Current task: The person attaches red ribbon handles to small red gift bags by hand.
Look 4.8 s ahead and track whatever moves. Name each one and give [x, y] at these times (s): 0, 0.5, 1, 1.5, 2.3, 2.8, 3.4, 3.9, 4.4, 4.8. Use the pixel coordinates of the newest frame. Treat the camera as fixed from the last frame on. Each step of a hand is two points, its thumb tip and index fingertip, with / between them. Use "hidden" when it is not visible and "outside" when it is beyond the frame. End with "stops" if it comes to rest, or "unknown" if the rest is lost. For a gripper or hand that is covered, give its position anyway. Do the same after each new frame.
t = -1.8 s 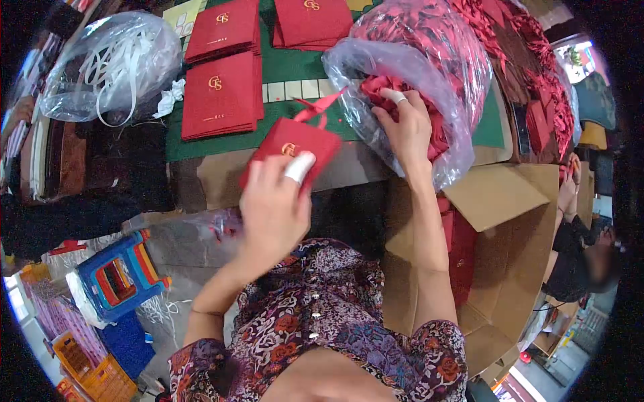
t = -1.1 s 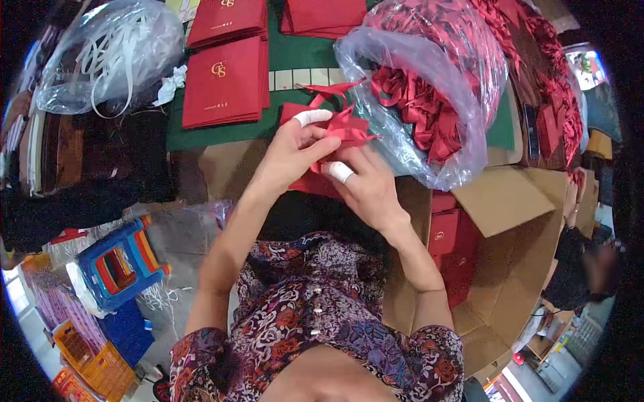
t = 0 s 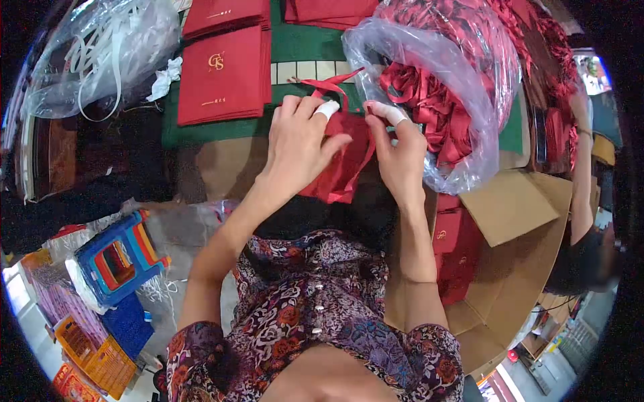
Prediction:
small red gift bag: [324, 156] [326, 157] [325, 161] [329, 167] [326, 165] [333, 173] [324, 171] [325, 175] [330, 172] [339, 171]
red satin ribbon: [347, 176] [340, 184] [333, 186] [342, 190] [348, 183] [344, 167] [340, 176] [337, 186] [323, 181] [327, 172]
left hand: [340, 134]/[334, 106] [343, 140]/[337, 108] [333, 128]/[332, 113] [339, 135]/[340, 126] [341, 153]/[352, 142] [336, 124]/[335, 115] [295, 137]/[296, 116] [300, 141]/[304, 128] [299, 139]/[305, 132] [307, 145]/[309, 137]
right hand: [371, 116]/[373, 104] [366, 140]/[369, 133] [359, 136]/[361, 128] [353, 138]/[360, 131] [360, 143]/[354, 142] [378, 100]/[376, 91] [349, 141]/[344, 130] [326, 148]/[330, 142] [319, 148]/[325, 143] [319, 146]/[327, 142]

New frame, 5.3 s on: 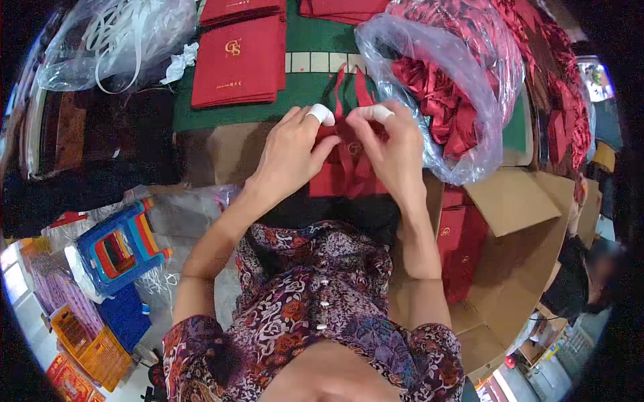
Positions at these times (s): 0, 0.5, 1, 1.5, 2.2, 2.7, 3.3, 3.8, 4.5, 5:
small red gift bag: [350, 158] [350, 162] [351, 164] [350, 163] [353, 158] [361, 167] [331, 13] outside outside outside
small red gift bag: [235, 61] [235, 61] [235, 61] [235, 61] [235, 61] [235, 61] [235, 61] [235, 61] [252, 78] [332, 128]
red satin ribbon: [350, 169] [355, 174] [355, 158] [355, 149] [361, 145] [385, 110] outside outside outside hidden
red satin ribbon: hidden hidden hidden hidden hidden hidden hidden hidden [407, 81] [377, 121]
left hand: [327, 137]/[327, 123] [339, 141]/[334, 130] [325, 121]/[322, 111] [340, 108]/[332, 98] [356, 115]/[355, 107] [339, 180]/[323, 121] [297, 7]/outside outside [291, 119]/[282, 78] [352, 174]/[352, 153]
right hand: [355, 120]/[360, 115] [345, 129]/[345, 132] [383, 87]/[383, 89] [376, 108]/[382, 102] [369, 106]/[367, 102] [404, 60]/[402, 58] [427, 128]/[426, 118] [412, 152]/[414, 139] [404, 93]/[408, 83] [371, 154]/[375, 146]

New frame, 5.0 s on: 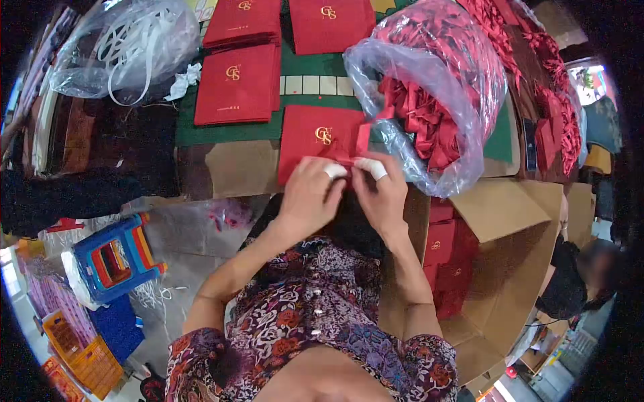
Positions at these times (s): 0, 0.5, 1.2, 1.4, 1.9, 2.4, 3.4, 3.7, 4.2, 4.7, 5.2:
small red gift bag: [321, 146] [321, 146] [323, 147] [324, 149] [324, 151] [325, 153] [323, 158] [327, 159] [329, 162] [324, 162] [330, 167]
red satin ribbon: [362, 139] [341, 130] [352, 156] [346, 150] [343, 153] [340, 155] [352, 166] [347, 155] [332, 154] [338, 158] [328, 165]
left hand: [340, 189]/[340, 169] [317, 152]/[312, 136] [330, 126]/[323, 103] [331, 125]/[324, 106] [338, 127]/[332, 118] [337, 129]/[332, 119] [341, 149]/[345, 140] [339, 138]/[343, 131] [325, 134]/[316, 112] [293, 142]/[300, 114] [301, 140]/[300, 126]
right hand: [357, 170]/[360, 161] [376, 137]/[378, 132] [367, 131]/[374, 130] [356, 130]/[360, 123] [353, 128]/[358, 125] [350, 126]/[356, 123] [354, 137]/[359, 138] [353, 114]/[357, 119] [329, 131]/[332, 127] [341, 137]/[347, 135] [322, 144]/[329, 141]

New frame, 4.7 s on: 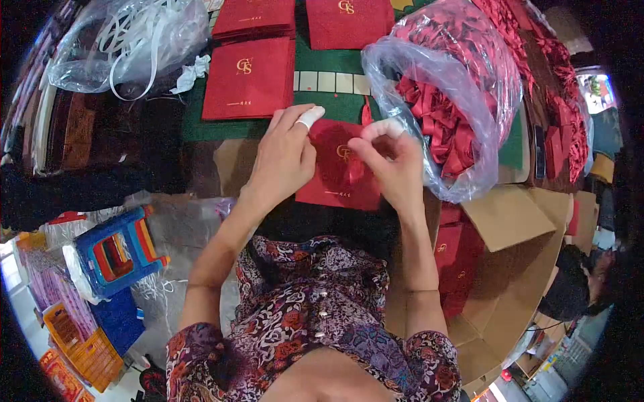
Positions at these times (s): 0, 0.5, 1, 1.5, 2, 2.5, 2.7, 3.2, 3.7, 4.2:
small red gift bag: [341, 165] [346, 171] [349, 169] [355, 164] [363, 174] [357, 175] [358, 174] [357, 176] [356, 174] [351, 172]
red satin ribbon: [355, 161] [342, 167] [341, 171] [339, 168] [353, 181] [349, 182] [350, 180] [353, 169] stops
left hand: [308, 143]/[316, 113] [316, 140]/[316, 126] [323, 139]/[326, 132] [320, 134]/[321, 128] [331, 152]/[328, 144] [338, 153]/[338, 144] [340, 149]/[338, 139] [328, 134]/[323, 127] [341, 116]/[332, 112] [351, 116]/[348, 116]
right hand: [359, 140]/[366, 138] [338, 145]/[344, 141] [336, 147]/[345, 146] [336, 143]/[342, 143] [355, 128]/[359, 124] [348, 140]/[352, 141] [352, 140]/[357, 139] [369, 84]/[371, 88] [364, 109]/[367, 105] [362, 110]/[358, 106]

